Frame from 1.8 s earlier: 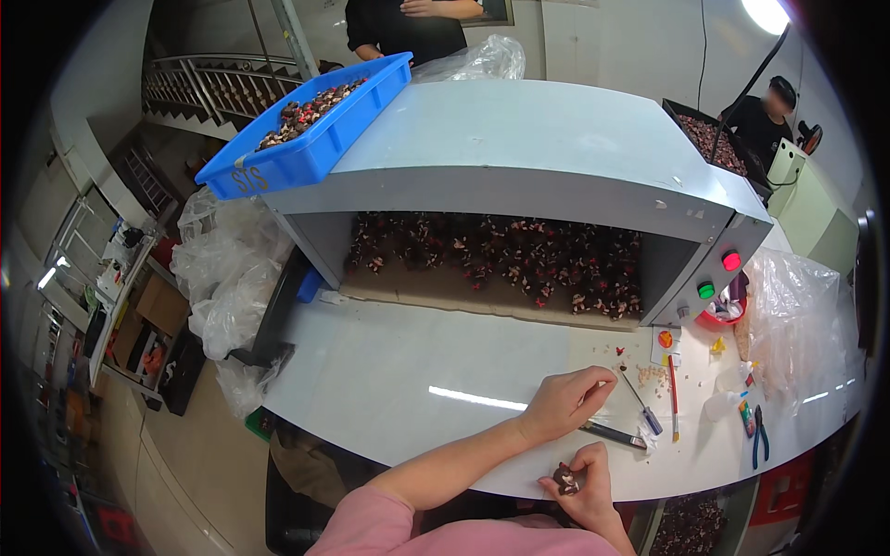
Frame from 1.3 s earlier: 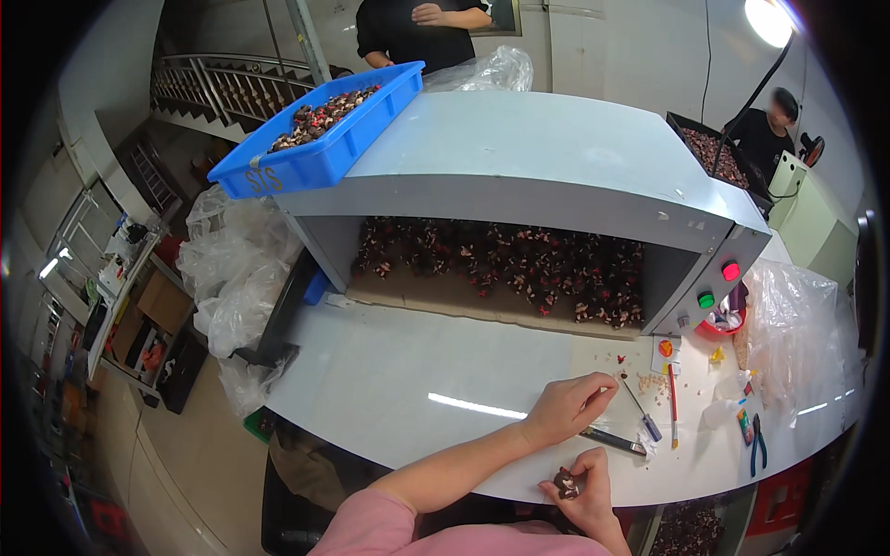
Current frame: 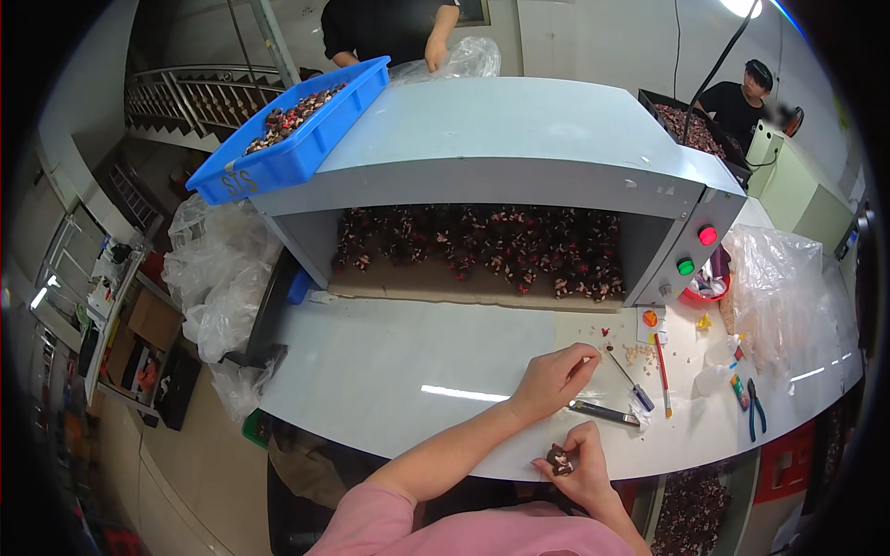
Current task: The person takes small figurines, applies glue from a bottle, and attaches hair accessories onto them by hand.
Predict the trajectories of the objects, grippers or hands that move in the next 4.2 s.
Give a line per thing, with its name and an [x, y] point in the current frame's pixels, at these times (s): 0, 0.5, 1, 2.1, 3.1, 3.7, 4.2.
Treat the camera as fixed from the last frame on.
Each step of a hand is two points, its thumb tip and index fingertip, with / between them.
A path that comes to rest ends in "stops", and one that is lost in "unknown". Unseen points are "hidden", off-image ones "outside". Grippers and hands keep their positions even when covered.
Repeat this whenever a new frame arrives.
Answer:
left hand: [596, 365]/[596, 358] [596, 365]/[596, 357] [595, 365]/[594, 359] [458, 414]/[455, 409] [453, 421]/[451, 418] [450, 420]/[445, 417] [447, 420]/[443, 417]

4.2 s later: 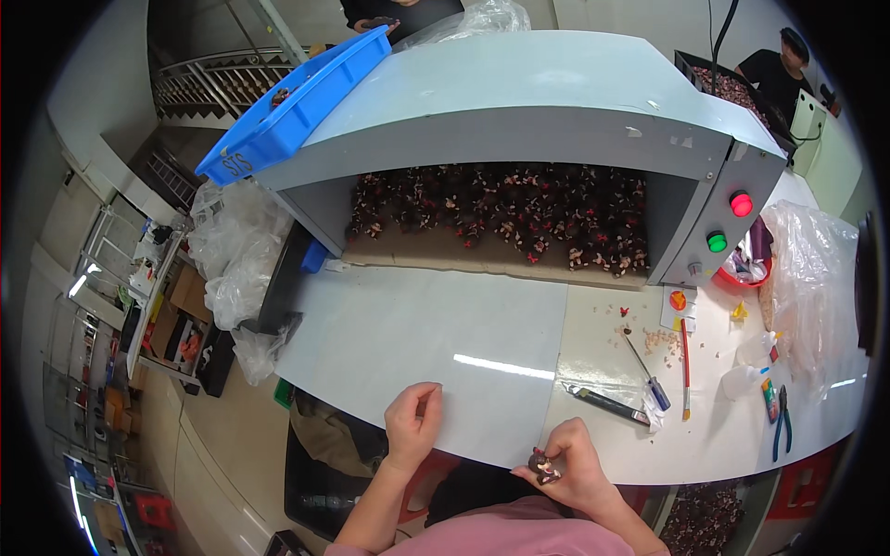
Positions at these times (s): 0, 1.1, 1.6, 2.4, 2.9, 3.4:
small brown monkey figurine with red bow: [542, 467] [552, 450] [559, 460] [538, 442] stops
left hand: [441, 394]/[437, 390] [555, 469]/[553, 433] [561, 480]/[562, 445] [539, 464]/[535, 422] stops
right hand: [519, 473]/[555, 450] [536, 450]/[564, 436] [546, 457]/[575, 446] [541, 448]/[558, 429] [540, 451]/[558, 429] [550, 441]/[565, 424]

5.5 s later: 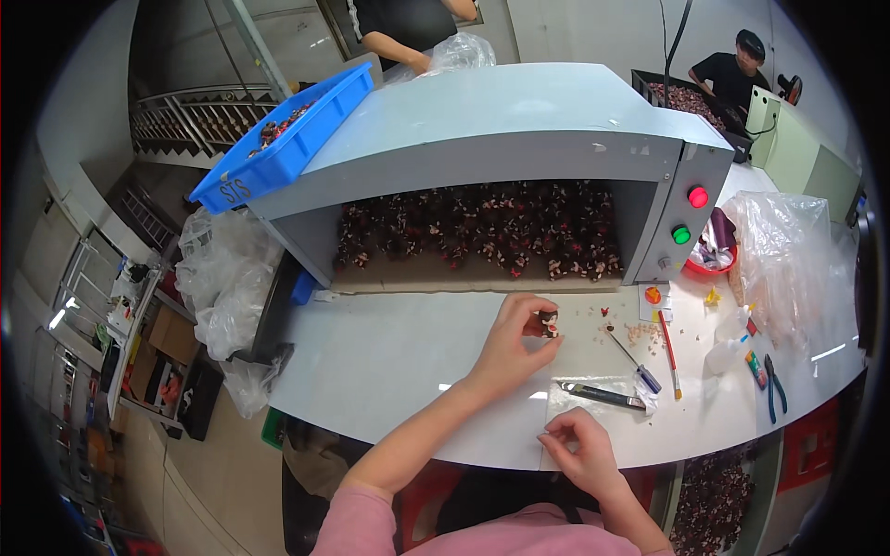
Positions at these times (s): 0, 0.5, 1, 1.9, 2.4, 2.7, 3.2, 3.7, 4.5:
small brown monkey figurine with red bow: [548, 324] [530, 319] [523, 317] hidden hidden hidden [533, 428] [542, 430] [541, 420]
left hand: [562, 341]/[558, 309] [544, 331]/[534, 302] [541, 328]/[532, 299] unknown

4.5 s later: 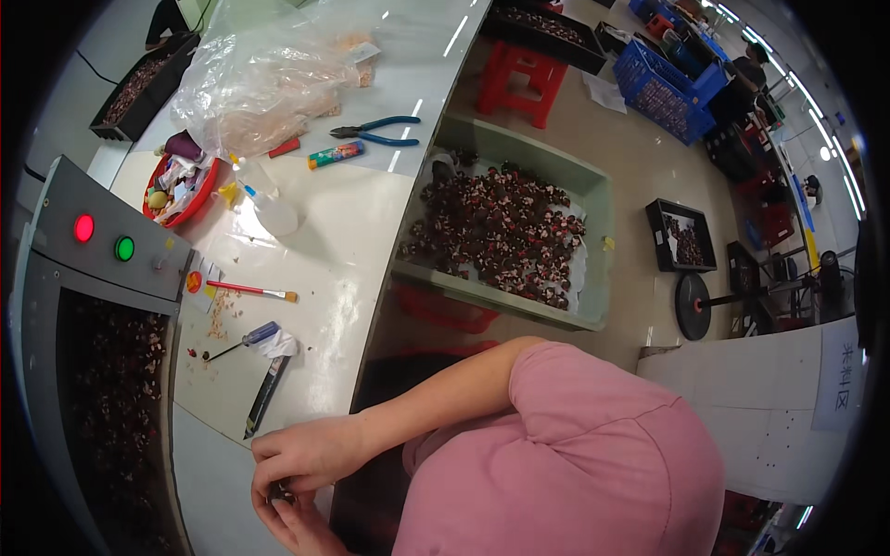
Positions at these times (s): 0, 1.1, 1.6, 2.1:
left hand: [279, 499]/[265, 480] [264, 509]/[287, 465] [264, 514]/[285, 469] [261, 512]/[283, 473]

